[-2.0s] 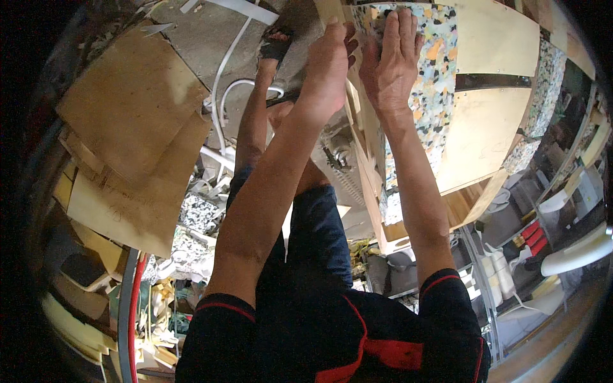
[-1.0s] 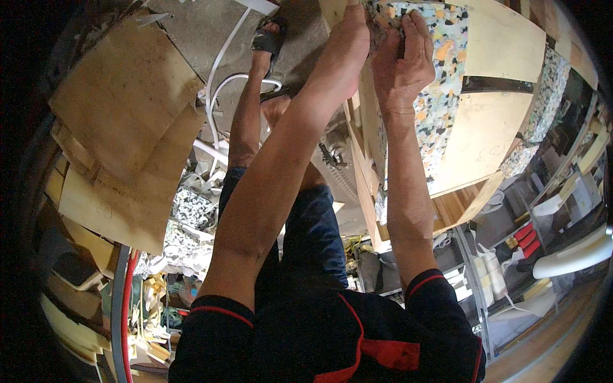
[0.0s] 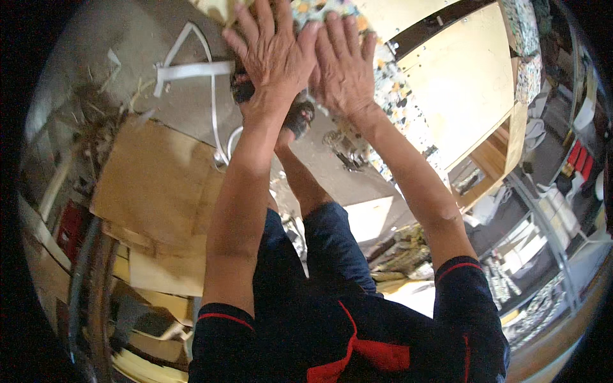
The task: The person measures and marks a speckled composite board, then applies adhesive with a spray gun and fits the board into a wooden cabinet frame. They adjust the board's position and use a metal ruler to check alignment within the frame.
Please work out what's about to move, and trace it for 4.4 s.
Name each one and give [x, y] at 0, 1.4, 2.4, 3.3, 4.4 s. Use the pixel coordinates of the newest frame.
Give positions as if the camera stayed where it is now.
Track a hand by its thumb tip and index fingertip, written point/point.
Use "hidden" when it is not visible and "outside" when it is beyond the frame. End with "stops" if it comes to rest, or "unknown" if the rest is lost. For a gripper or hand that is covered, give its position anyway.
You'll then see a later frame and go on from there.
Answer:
left hand: [312, 24]/outside [321, 18]/outside [371, 112]/[393, 89] [336, 41]/outside [360, 88]/[384, 67]
right hand: [311, 62]/[316, 26] [373, 110]/[406, 118] [369, 110]/[396, 100] [373, 114]/[405, 116] [379, 139]/[401, 129]

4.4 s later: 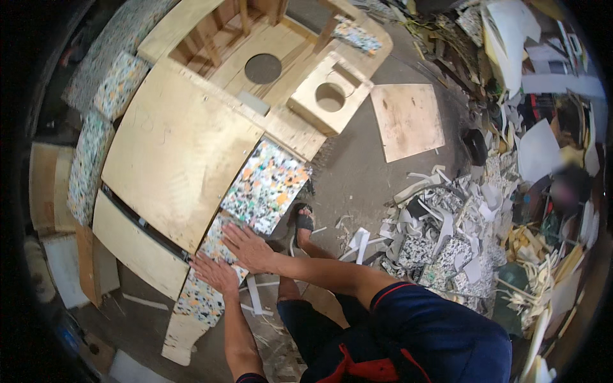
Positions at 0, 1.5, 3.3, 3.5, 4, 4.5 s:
metal spray gun with coiled hose: hidden [329, 154] [376, 60] [382, 58] stops
left hand: [217, 259]/[197, 251] [232, 202]/[209, 193] [402, 121]/[402, 126] [419, 103]/[416, 105] [418, 128]/[414, 131] [425, 128]/[424, 130]
right hand: [235, 260]/[224, 237] [326, 176]/[328, 180] [375, 76]/[374, 77] [391, 79]/[391, 80] [435, 89]/[436, 84] [429, 80]/[430, 78]

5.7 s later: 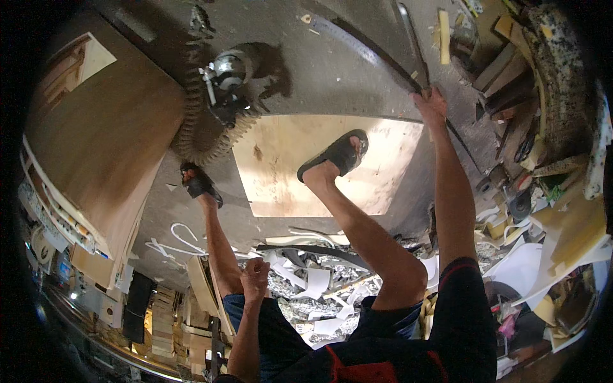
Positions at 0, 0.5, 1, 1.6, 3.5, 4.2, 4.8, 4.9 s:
long metal ruler: [404, 79] [242, 135] [106, 292] [127, 311] [76, 297] [94, 306] stops
long knife with wooden handle: [420, 62] [330, 95] [119, 279] [133, 283] [74, 255] [77, 246] stops
left hand: [267, 264]/[262, 261] [264, 279]/[252, 240] [106, 305]/[109, 302] [120, 311]/[121, 305] [79, 298]/[75, 295] [104, 270]/[103, 265] stops
right hand: [410, 95]/[424, 88] [298, 205]/[333, 181] [143, 313]/[142, 312] [148, 318]/[148, 320] [68, 288]/[67, 283] [91, 310]/[93, 306] [92, 313]/[94, 311] [92, 313]/[95, 312]

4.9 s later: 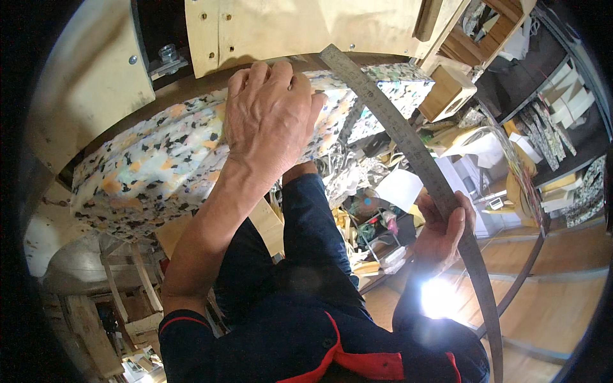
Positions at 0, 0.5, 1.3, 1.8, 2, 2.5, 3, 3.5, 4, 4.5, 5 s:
long metal ruler: [441, 193] [443, 188] [452, 190] [285, 288] [106, 331] [113, 361] [106, 340] [103, 334] [106, 336] [74, 306] [282, 131]
left hand: [317, 101]/[294, 91] [316, 100]/[298, 83] [354, 129]/[363, 86] unknown
right hand: [463, 213]/[458, 192] [466, 210]/[461, 189] [474, 207]/[467, 181] unknown

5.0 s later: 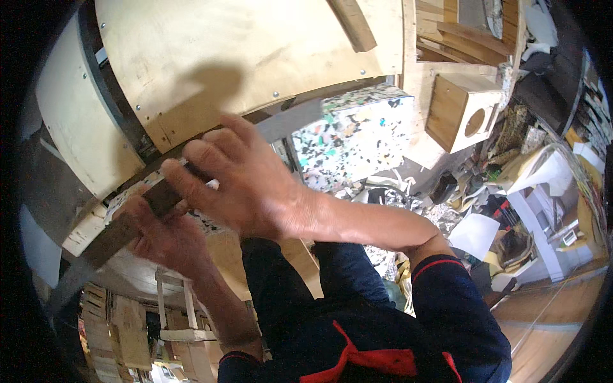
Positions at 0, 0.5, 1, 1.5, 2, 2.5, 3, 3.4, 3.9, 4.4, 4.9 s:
long metal ruler: [163, 196] [168, 145] [170, 162] [165, 178] [206, 161] [221, 155] [207, 160] [200, 164] [196, 165] [205, 163] [212, 159]
left hand: [139, 196]/[141, 194] [121, 208]/[126, 216] [106, 206]/[107, 207] [117, 217]/[112, 205] [111, 222]/[109, 211] [109, 224]/[110, 213] [110, 223]/[110, 212] [112, 224]/[110, 213] [112, 224]/[111, 213] [113, 223]/[112, 212] [109, 221]/[107, 211]
right hand: [192, 192]/[169, 167] [312, 107]/[305, 78] [351, 99]/[343, 85] [366, 102]/[362, 89] [356, 111]/[358, 96] [351, 114]/[353, 100] [354, 115]/[356, 100] [354, 120]/[354, 99] [330, 147]/[334, 110] [313, 159]/[318, 116] [306, 153]/[314, 118]

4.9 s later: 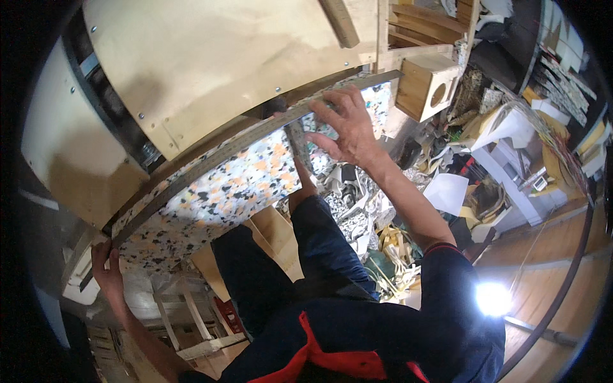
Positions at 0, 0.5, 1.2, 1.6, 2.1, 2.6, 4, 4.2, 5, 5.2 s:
long metal ruler: [216, 158] [221, 153] [192, 174] [168, 190] [168, 186] [199, 164] [169, 185] [172, 181] [203, 167] [199, 162]
left hand: [109, 250]/[104, 241] [110, 250]/[106, 238] [117, 246]/[111, 235] [116, 241]/[112, 232] [113, 240]/[112, 232] [151, 224]/[141, 211] [222, 159]/[217, 158] [224, 158]/[219, 158] [212, 169]/[210, 163] [207, 169]/[204, 166]
right hand: [309, 137]/[314, 107] [306, 134]/[313, 105] [315, 123]/[319, 100] [321, 114]/[322, 95] [322, 117]/[320, 92] [308, 130]/[312, 102] [312, 121]/[314, 95] [315, 120]/[316, 96] [301, 132]/[311, 102] [307, 126]/[312, 101]

